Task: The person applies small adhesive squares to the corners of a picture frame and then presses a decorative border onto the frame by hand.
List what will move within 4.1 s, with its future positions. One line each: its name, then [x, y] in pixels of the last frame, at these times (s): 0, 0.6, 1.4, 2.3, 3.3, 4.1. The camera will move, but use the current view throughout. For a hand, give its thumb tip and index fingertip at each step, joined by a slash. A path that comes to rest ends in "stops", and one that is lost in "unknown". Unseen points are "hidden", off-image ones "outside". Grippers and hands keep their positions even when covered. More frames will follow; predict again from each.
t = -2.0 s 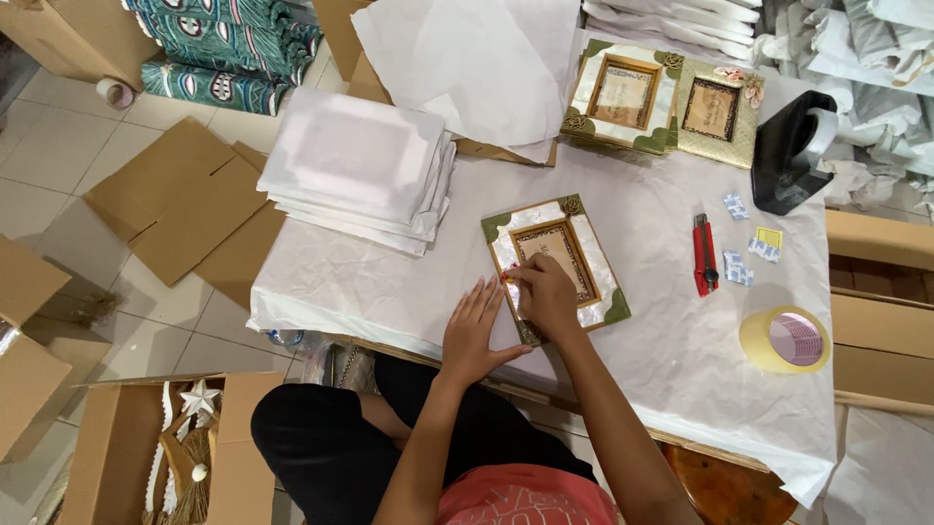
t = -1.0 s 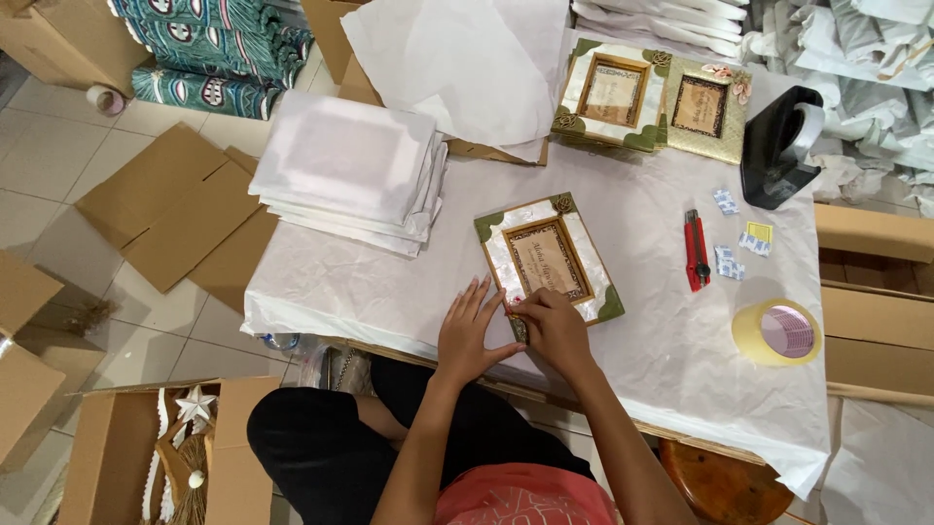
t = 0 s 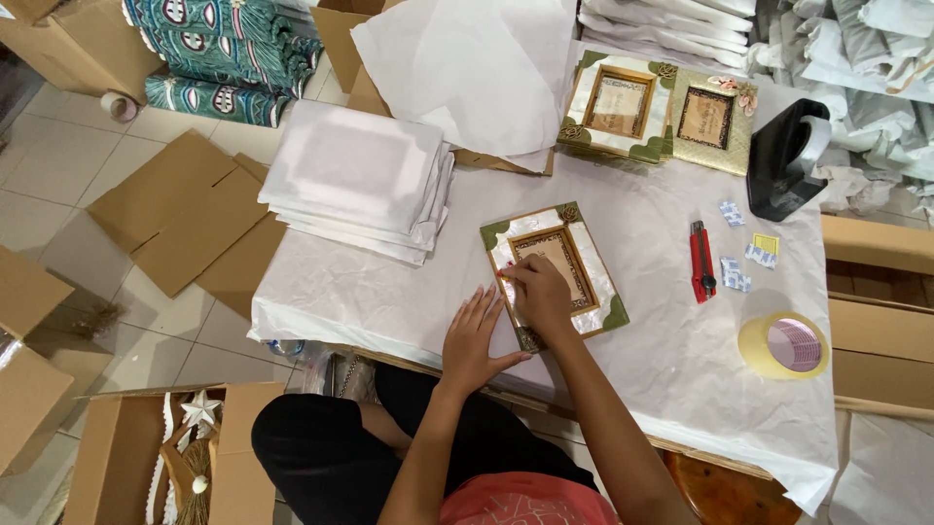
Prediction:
small red and green cloth: [508, 268] [520, 309] [510, 282] [516, 297] [508, 266] [521, 307]
right hand: [514, 282]/[502, 278] [527, 323]/[518, 322] [521, 293]/[507, 294] [526, 312]/[514, 311] [518, 279]/[503, 277] [534, 320]/[519, 320]

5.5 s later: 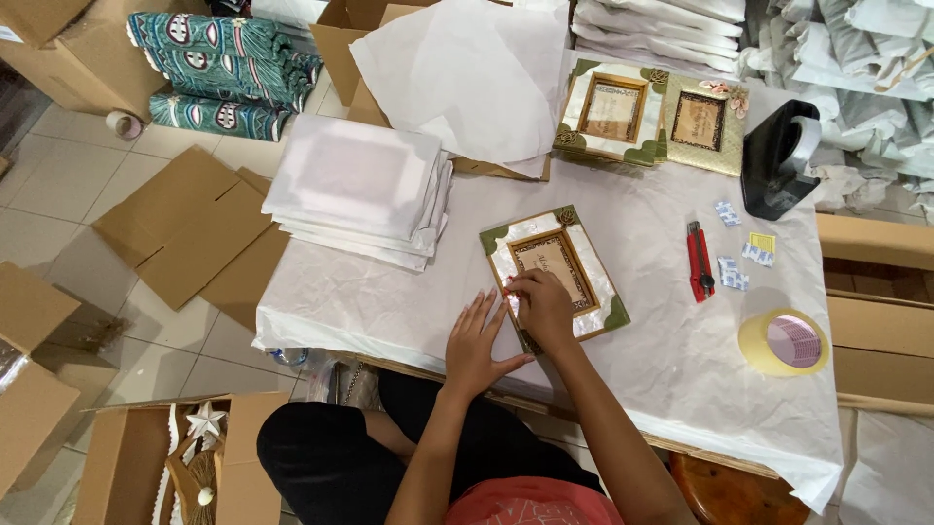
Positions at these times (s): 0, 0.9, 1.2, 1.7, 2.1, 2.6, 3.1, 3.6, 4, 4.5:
small red and green cloth: [511, 283] [521, 327] [516, 309] [522, 331] [515, 325] [517, 322] [538, 324] [537, 318] [545, 315] [579, 311]
left hand: [534, 358]/[508, 299] [534, 356]/[509, 298] [526, 356]/[510, 298] [533, 356]/[509, 297] [524, 352]/[514, 299] [525, 352]/[517, 300] [531, 350]/[518, 301] [539, 340]/[535, 303] stops
right hand: [523, 294]/[508, 292] [531, 338]/[520, 340] [523, 319]/[512, 319] [534, 346]/[522, 346] [524, 329]/[515, 331] [524, 322]/[513, 326] [551, 331]/[537, 325] [545, 330]/[534, 322] [554, 330]/[544, 319] [581, 327]/[573, 311]

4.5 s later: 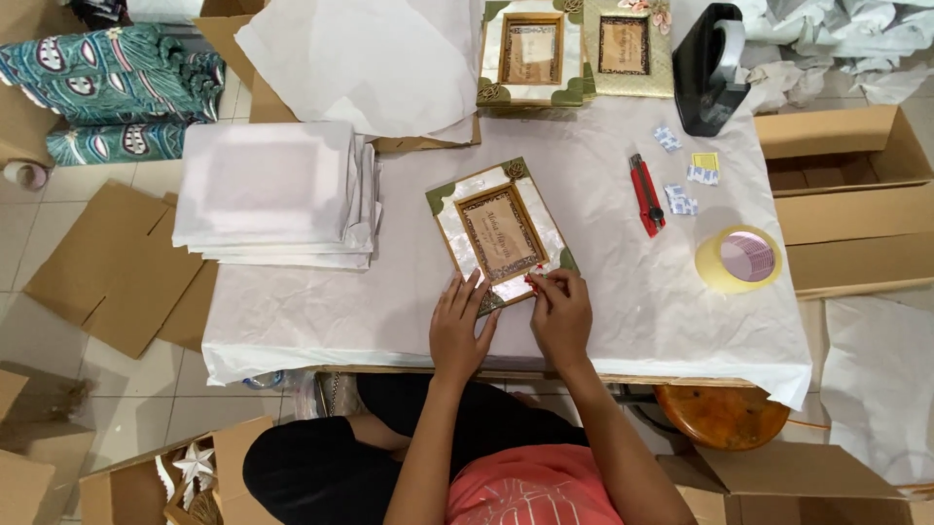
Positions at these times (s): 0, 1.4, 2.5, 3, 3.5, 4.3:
small red and green cloth: [536, 274] [520, 281] [549, 277] [534, 279] [571, 268] [540, 276]
right hand: [542, 290]/[529, 276] [523, 297]/[510, 284] [541, 293]/[530, 274] [520, 311]/[503, 285] [536, 298]/[539, 266] [518, 308]/[510, 278]

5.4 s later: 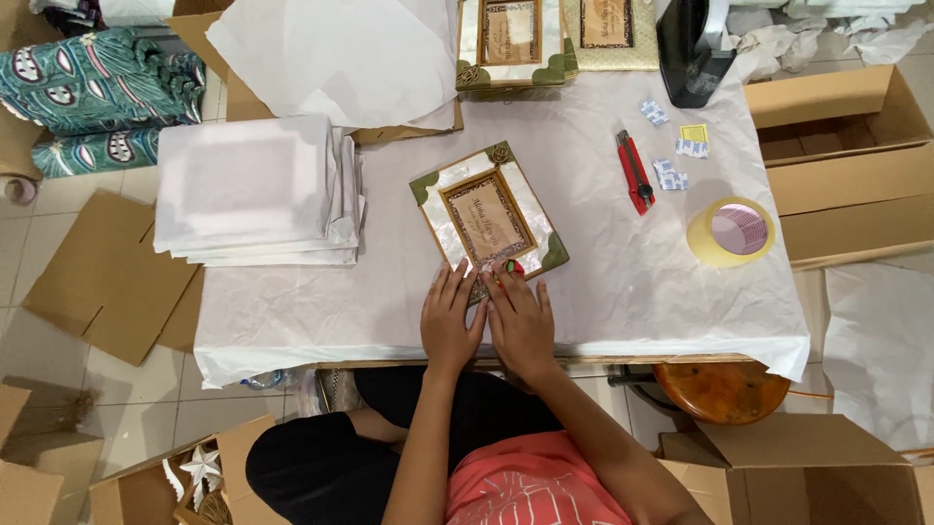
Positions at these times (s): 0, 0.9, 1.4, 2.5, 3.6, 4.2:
small red and green cloth: [512, 268] [524, 263] [525, 261] [512, 266] [501, 271] [554, 251]
right hand: [490, 303]/[483, 274] [498, 297]/[495, 267] [499, 295]/[495, 264] [487, 304]/[482, 273] [478, 310]/[474, 277] [526, 281]/[527, 251]

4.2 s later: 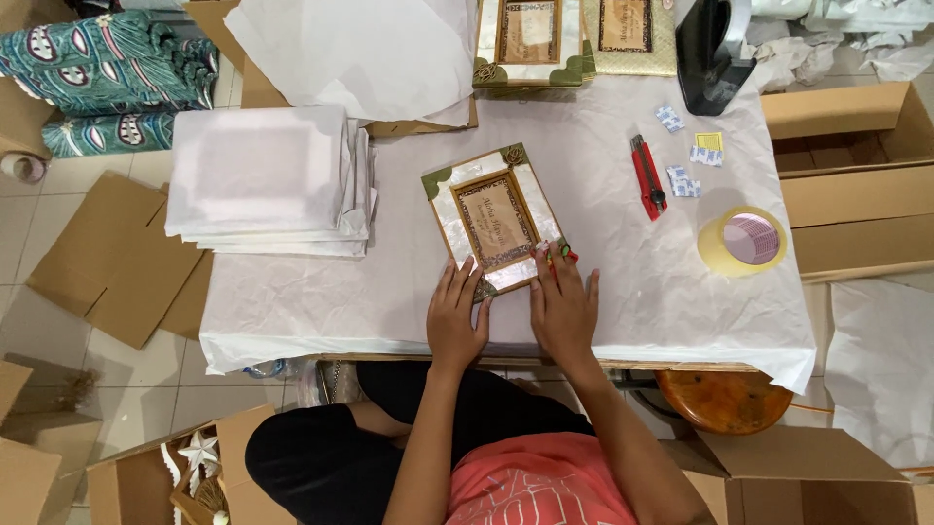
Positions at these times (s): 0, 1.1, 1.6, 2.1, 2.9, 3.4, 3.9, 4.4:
small red and green cloth: [565, 252] [558, 257] [546, 259] [519, 267] [528, 264] [513, 271] [559, 259] [526, 268]
right hand: [535, 282]/[537, 251] [527, 289]/[528, 257] [512, 293]/[518, 259] [493, 301]/[490, 271] [499, 299]/[500, 267] [490, 306]/[485, 275] [529, 290]/[530, 259] [496, 303]/[496, 272]

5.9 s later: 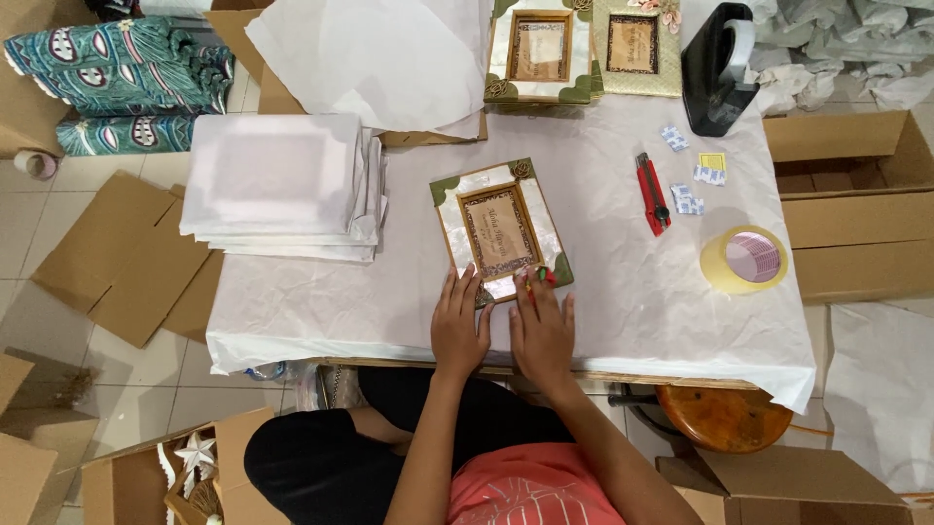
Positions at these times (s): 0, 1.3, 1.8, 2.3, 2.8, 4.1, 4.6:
small red and green cloth: [544, 274] [566, 269] [515, 283] [553, 272] [564, 269] [550, 264] [546, 261]
right hand: [514, 307]/[515, 276] [532, 300]/[537, 269] [489, 320]/[486, 289] [522, 305]/[523, 274] [531, 301]/[535, 270] [523, 299]/[522, 269] [519, 296]/[518, 267]

